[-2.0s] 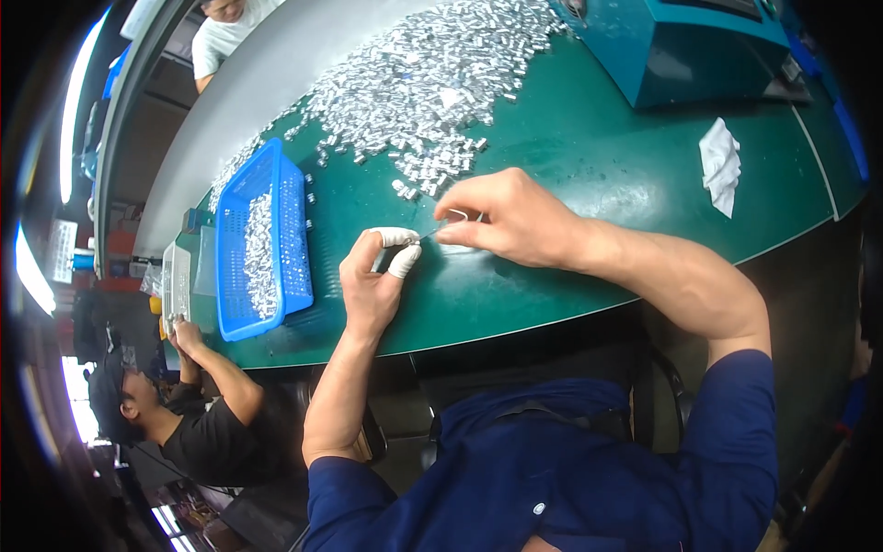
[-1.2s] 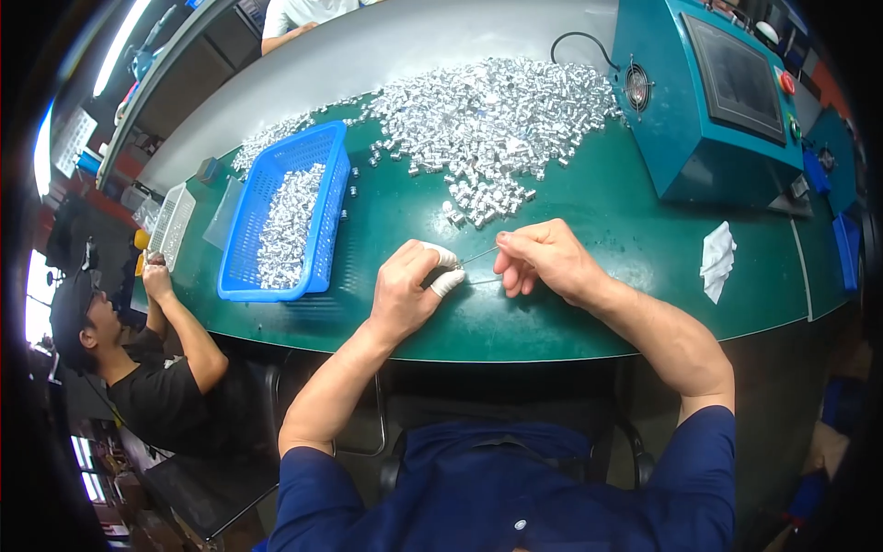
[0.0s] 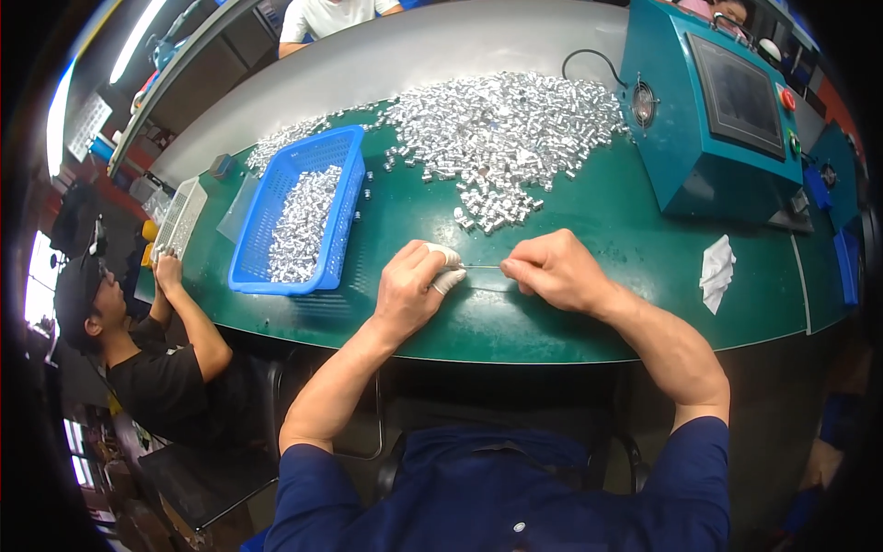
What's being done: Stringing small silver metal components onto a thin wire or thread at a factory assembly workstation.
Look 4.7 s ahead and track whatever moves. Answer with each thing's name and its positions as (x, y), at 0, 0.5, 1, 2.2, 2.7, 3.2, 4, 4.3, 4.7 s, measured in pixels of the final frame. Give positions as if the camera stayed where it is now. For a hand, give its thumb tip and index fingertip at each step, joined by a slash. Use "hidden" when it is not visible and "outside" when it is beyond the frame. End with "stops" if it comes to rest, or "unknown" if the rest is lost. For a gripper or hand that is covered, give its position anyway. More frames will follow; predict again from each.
thin metal wire tool with looped end: (484, 266) (512, 209) (510, 199) (488, 242) stops
small silver metal component: (459, 268) (419, 251) hidden hidden hidden hidden hidden hidden hidden
left hand: (459, 272)/(453, 261) (416, 260)/(414, 248) (300, 201)/(297, 182) (424, 226)/(428, 221) (420, 216)/(432, 214) (439, 244)/(442, 223) (445, 249)/(434, 226) (446, 249)/(435, 225) (452, 245)/(442, 225)
right hand: (508, 268)/(513, 273) (537, 208)/(536, 231) (535, 209)/(529, 221) (527, 245)/(522, 247) (528, 244)/(522, 243) (529, 242)/(521, 239) (527, 249)/(521, 242) (525, 252)/(522, 243) (521, 256)/(523, 245)

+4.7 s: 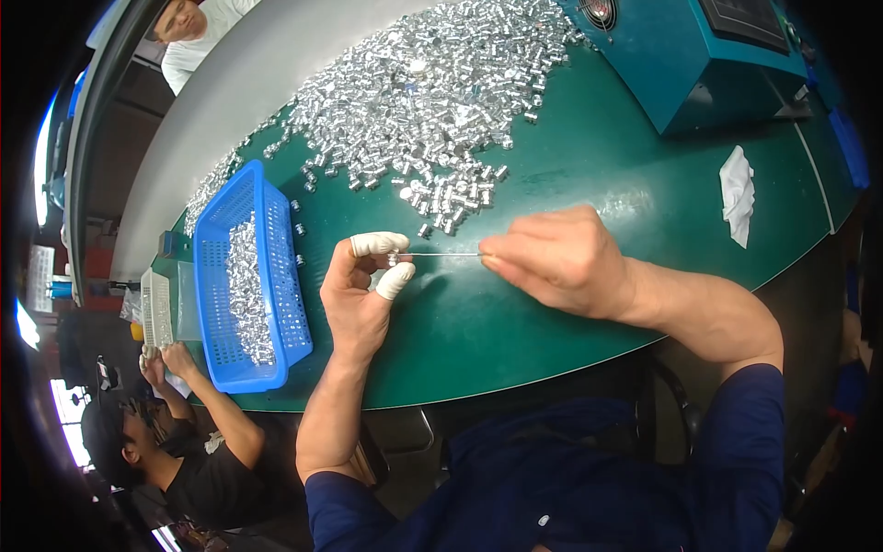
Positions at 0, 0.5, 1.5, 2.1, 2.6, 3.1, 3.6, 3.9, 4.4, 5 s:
thin metal wire tool with looped end: (446, 254) (448, 251) (493, 231) (493, 232) (492, 226) (492, 227) (488, 234) (491, 231) (483, 230) (478, 235)
small silver metal component: (393, 258) (405, 258) (433, 248) (439, 246) (441, 244) (437, 243) (443, 253) (438, 246) stops
left hand: (409, 267)/(388, 247) (396, 262)/(392, 238) (434, 257)/(432, 244) (443, 258)/(446, 247) (438, 253)/(445, 244) (434, 253)/(439, 245) (440, 261)/(443, 252) (437, 256)/(439, 245) stops
right hand: (497, 261)/(495, 250) (499, 259)/(494, 246) (528, 211)/(529, 226) (530, 220)/(525, 229) (529, 211)/(525, 207) (530, 215)/(522, 206) (520, 214)/(525, 213) (516, 220)/(513, 219) (516, 214)/(512, 207) (515, 221)/(515, 223)

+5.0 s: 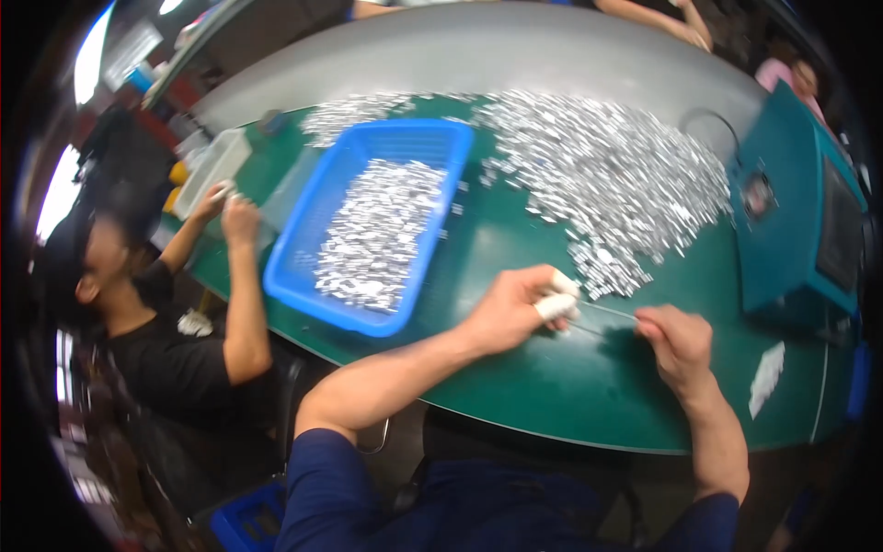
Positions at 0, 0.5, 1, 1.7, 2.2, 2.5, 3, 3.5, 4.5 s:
small silver metal component: (575, 298) (565, 307) (563, 305) (555, 300) (556, 298) (566, 312) (579, 310) (578, 296) (579, 297)
left hand: (569, 305)/(574, 299) (558, 308)/(561, 296) (555, 304)/(557, 293) (551, 303)/(555, 290) (554, 302)/(558, 290) (557, 311)/(559, 298) (575, 309)/(579, 305) stops
right hand: (644, 316)/(641, 317) (636, 313)/(630, 317) (636, 319)/(631, 315) (625, 328)/(632, 319) (636, 317)/(633, 315) (639, 308)/(631, 319) (644, 321)/(649, 313) stops

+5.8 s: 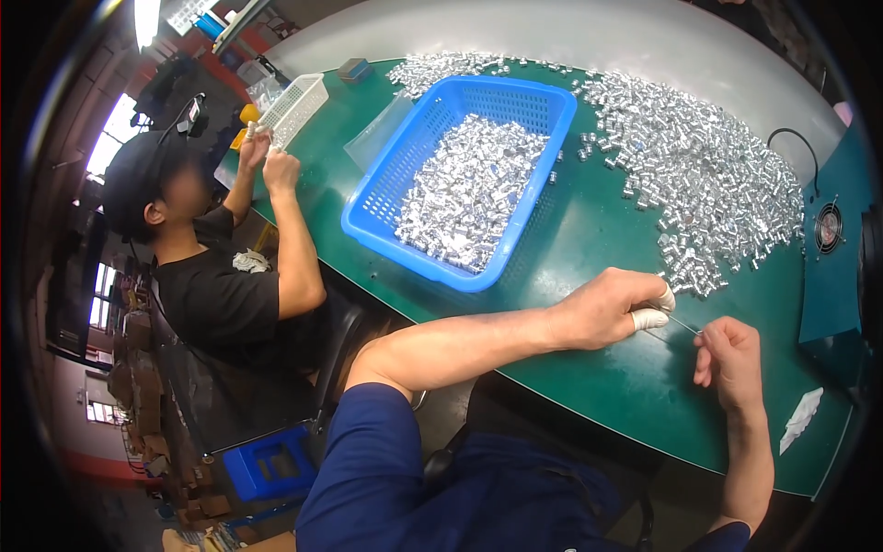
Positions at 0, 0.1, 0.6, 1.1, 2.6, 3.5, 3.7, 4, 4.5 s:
small silver metal component: (666, 312) (668, 309) (669, 312) (667, 309) (666, 304) (646, 298) stops
left hand: (664, 316)/(666, 302) (666, 314)/(666, 302) (665, 313)/(667, 301) (664, 314)/(666, 307) (664, 308)/(665, 302) (643, 302)/(648, 293) (643, 302)/(648, 293) unknown
right hand: (705, 336)/(700, 337) (703, 334)/(696, 336) (695, 350)/(693, 351) (707, 344)/(706, 350) (714, 332)/(712, 327) (697, 328)/(692, 337) (698, 332)/(700, 334) (694, 337)/(700, 329) (703, 317)/(687, 320)

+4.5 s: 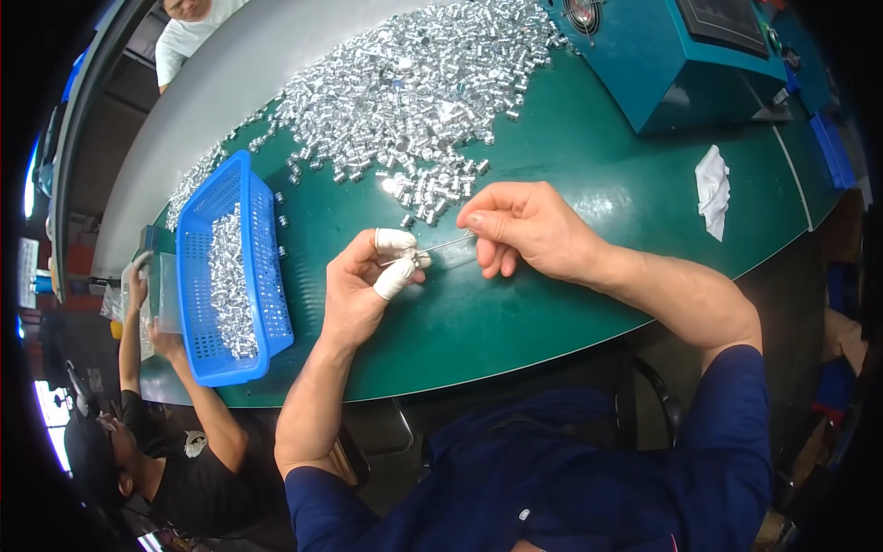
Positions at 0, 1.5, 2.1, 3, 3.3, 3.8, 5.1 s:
thin metal wire tool with looped end: (448, 243) (463, 189) (434, 251) (434, 251) (436, 246) stops
small silver metal component: (413, 255) (355, 235) (382, 250) (385, 249) (382, 243) (404, 253) (406, 255)
left hand: (410, 263)/(410, 244) (350, 242)/(347, 223) (393, 266)/(375, 238) (395, 262)/(378, 237) (385, 254)/(377, 228) (408, 264)/(396, 251) (411, 262)/(400, 250)
right hand: (471, 220)/(464, 233) (510, 189)/(506, 190) (484, 253)/(488, 241) (484, 259)/(487, 246) (488, 251)/(489, 240) (474, 238)/(475, 244) (472, 243)/(475, 242)

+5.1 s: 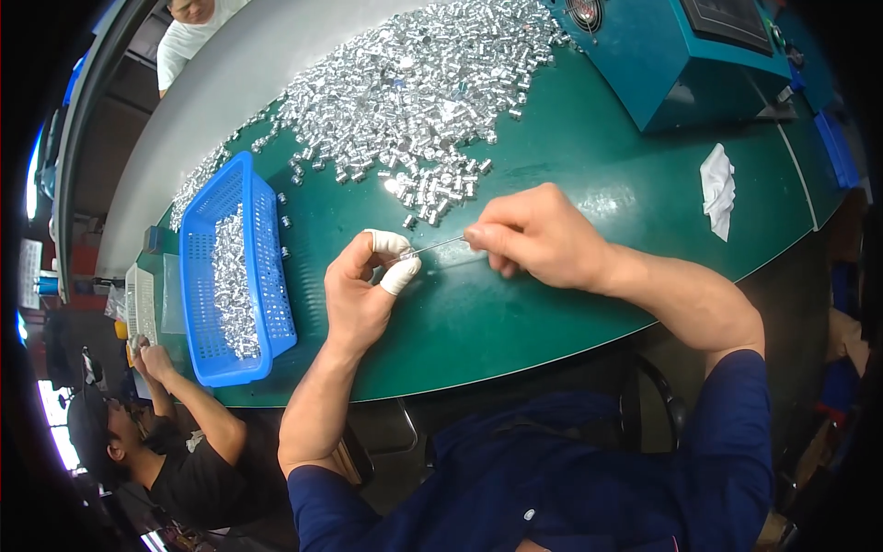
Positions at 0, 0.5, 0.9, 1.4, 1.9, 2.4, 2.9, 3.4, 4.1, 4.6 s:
thin metal wire tool with looped end: (439, 244) (446, 244) (442, 241) (436, 246) (440, 243) (444, 240) (427, 202) (440, 181) (444, 175) (449, 205)
small silver metal component: (410, 255) (410, 251) (409, 251) (412, 248) (409, 249) (410, 248) (366, 220) hidden hidden hidden
left hand: (414, 262)/(403, 250) (415, 262)/(402, 253) (411, 259)/(401, 249) (414, 259)/(407, 250) (411, 259)/(402, 247) (412, 255)/(400, 248) (366, 230)/(358, 215) (327, 261)/(320, 246) (399, 234)/(386, 215) (401, 238)/(393, 222)
right hand: (476, 244)/(479, 243) (471, 228)/(480, 262) (478, 254)/(479, 245) (479, 262)/(466, 236) (477, 223)/(463, 221) (469, 229)/(483, 257) (485, 193)/(492, 209) (481, 181)/(488, 195) (481, 180)/(478, 181) (495, 196)/(486, 189)

